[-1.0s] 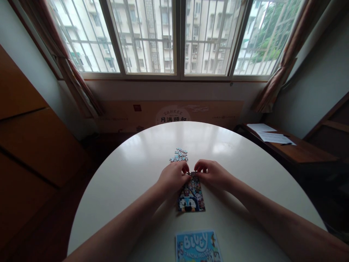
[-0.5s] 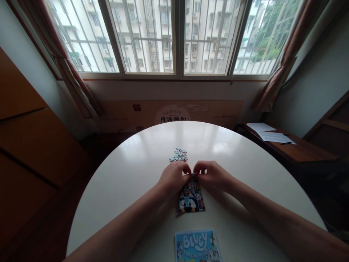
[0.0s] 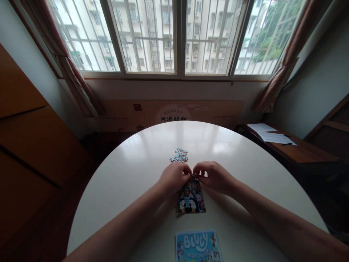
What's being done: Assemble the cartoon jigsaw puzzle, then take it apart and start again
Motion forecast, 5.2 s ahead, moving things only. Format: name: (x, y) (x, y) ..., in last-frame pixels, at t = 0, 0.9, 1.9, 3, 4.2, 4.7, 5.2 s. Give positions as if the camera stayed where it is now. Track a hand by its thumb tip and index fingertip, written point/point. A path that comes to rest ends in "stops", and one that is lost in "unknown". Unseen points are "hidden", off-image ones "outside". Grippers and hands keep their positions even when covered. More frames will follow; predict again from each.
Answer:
left hand: (189, 177)/(192, 177) (188, 176)/(192, 175) (189, 178)/(192, 176) (193, 170)/(193, 170) (177, 162)/(179, 164) (188, 181)/(190, 178) (187, 180)/(187, 178)
right hand: (200, 177)/(195, 177) (202, 177)/(192, 174) (199, 175)/(193, 170) (196, 172)/(195, 169) (199, 164)/(189, 159) (193, 179)/(191, 178) (193, 178)/(190, 179)

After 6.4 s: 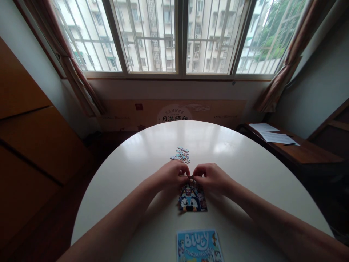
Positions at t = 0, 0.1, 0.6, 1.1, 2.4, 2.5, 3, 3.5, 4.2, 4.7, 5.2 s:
small colorful jigsaw piece: (191, 178) (190, 176) (192, 170) (194, 169) (186, 156) hidden hidden hidden hidden hidden hidden
small colorful jigsaw piece: hidden hidden hidden hidden hidden hidden hidden (183, 178) (184, 178) (185, 179) (175, 160)
left hand: (186, 180)/(189, 178) (185, 179)/(189, 178) (188, 169)/(188, 171) (191, 168)/(192, 169) (165, 149)/(164, 154) (164, 148)/(164, 154) (178, 163)/(178, 167) (181, 178)/(182, 178) (181, 179)/(185, 178) (181, 179)/(184, 176) (174, 160)/(174, 160)
right hand: (196, 178)/(193, 180) (196, 178)/(192, 179) (195, 172)/(195, 173) (196, 170)/(195, 171) (187, 159)/(184, 157) (186, 155)/(185, 152) (194, 150)/(191, 150) (195, 204)/(184, 196) (193, 208)/(184, 202) (194, 218)/(182, 210) (196, 219)/(182, 208)

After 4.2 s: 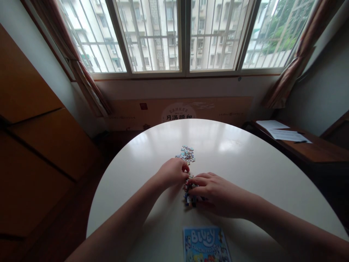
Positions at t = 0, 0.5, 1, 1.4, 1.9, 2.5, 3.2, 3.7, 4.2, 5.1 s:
small colorful jigsaw piece: (189, 176) (190, 176) (180, 158) (177, 159) hidden hidden hidden hidden hidden hidden
left hand: (186, 177)/(190, 175) (186, 176)/(189, 174) (179, 159)/(179, 158) (173, 152)/(175, 149) (172, 154)/(178, 150) (168, 149)/(168, 152) (169, 153)/(174, 151) (168, 153)/(175, 151) (184, 178)/(185, 181) (184, 179)/(186, 181)
right hand: (198, 205)/(189, 199) (200, 214)/(187, 207) (202, 215)/(187, 205) (202, 215)/(187, 205) (201, 213)/(188, 205) (201, 213)/(187, 204) (201, 213)/(187, 205) (201, 213)/(188, 204) (201, 215)/(190, 207) (201, 215)/(191, 207)

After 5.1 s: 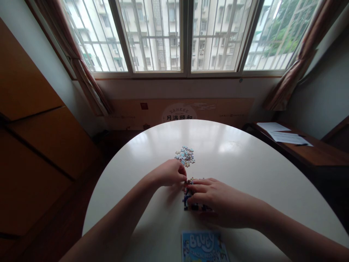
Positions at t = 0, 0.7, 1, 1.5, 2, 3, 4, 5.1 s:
small colorful jigsaw piece: (187, 181) (190, 181) (190, 180) (176, 158) hidden hidden hidden hidden
small colorful jigsaw piece: hidden hidden hidden hidden (186, 184) (189, 184) (169, 157) (173, 158)
left hand: (184, 180)/(186, 182) (186, 182)/(190, 182) (186, 181)/(189, 182) (177, 157)/(178, 156) (172, 153)/(171, 152) (187, 184)/(187, 184) (168, 156)/(167, 157) (185, 188)/(186, 188)
right hand: (200, 218)/(190, 210) (201, 219)/(189, 210) (201, 217)/(190, 210) (204, 220)/(190, 209) (203, 219)/(191, 209) (205, 215)/(190, 206) (205, 216)/(192, 207) (206, 223)/(192, 208)

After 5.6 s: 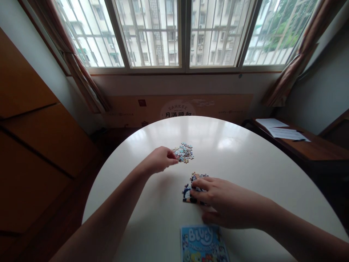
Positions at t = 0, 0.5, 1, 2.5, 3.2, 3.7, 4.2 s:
left hand: (179, 163)/(175, 164) (173, 155)/(168, 159) (185, 186)/(186, 186) (186, 188)/(191, 187) (185, 186)/(190, 186) (186, 188)/(192, 191) (184, 185)/(188, 185)

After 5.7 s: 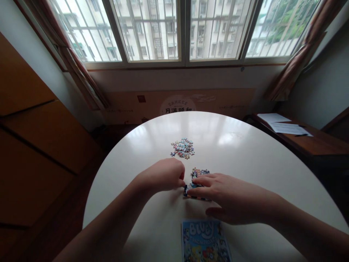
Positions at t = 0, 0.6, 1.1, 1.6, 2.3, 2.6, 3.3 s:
small blue-patterned jigsaw piece: (185, 187) (186, 188) (187, 188) (190, 188) (189, 186) (188, 183) (172, 157)
left hand: (181, 185)/(180, 187) (183, 189)/(184, 190) (183, 190)/(184, 190) (187, 191)/(187, 193) (186, 187)/(188, 189) (185, 184)/(185, 185) (172, 156)/(167, 159)
right hand: (210, 214)/(188, 197) (205, 216)/(189, 202) (206, 217)/(194, 205) (207, 216)/(193, 204) (207, 216)/(194, 205) (207, 214)/(192, 205) (207, 209)/(190, 200)

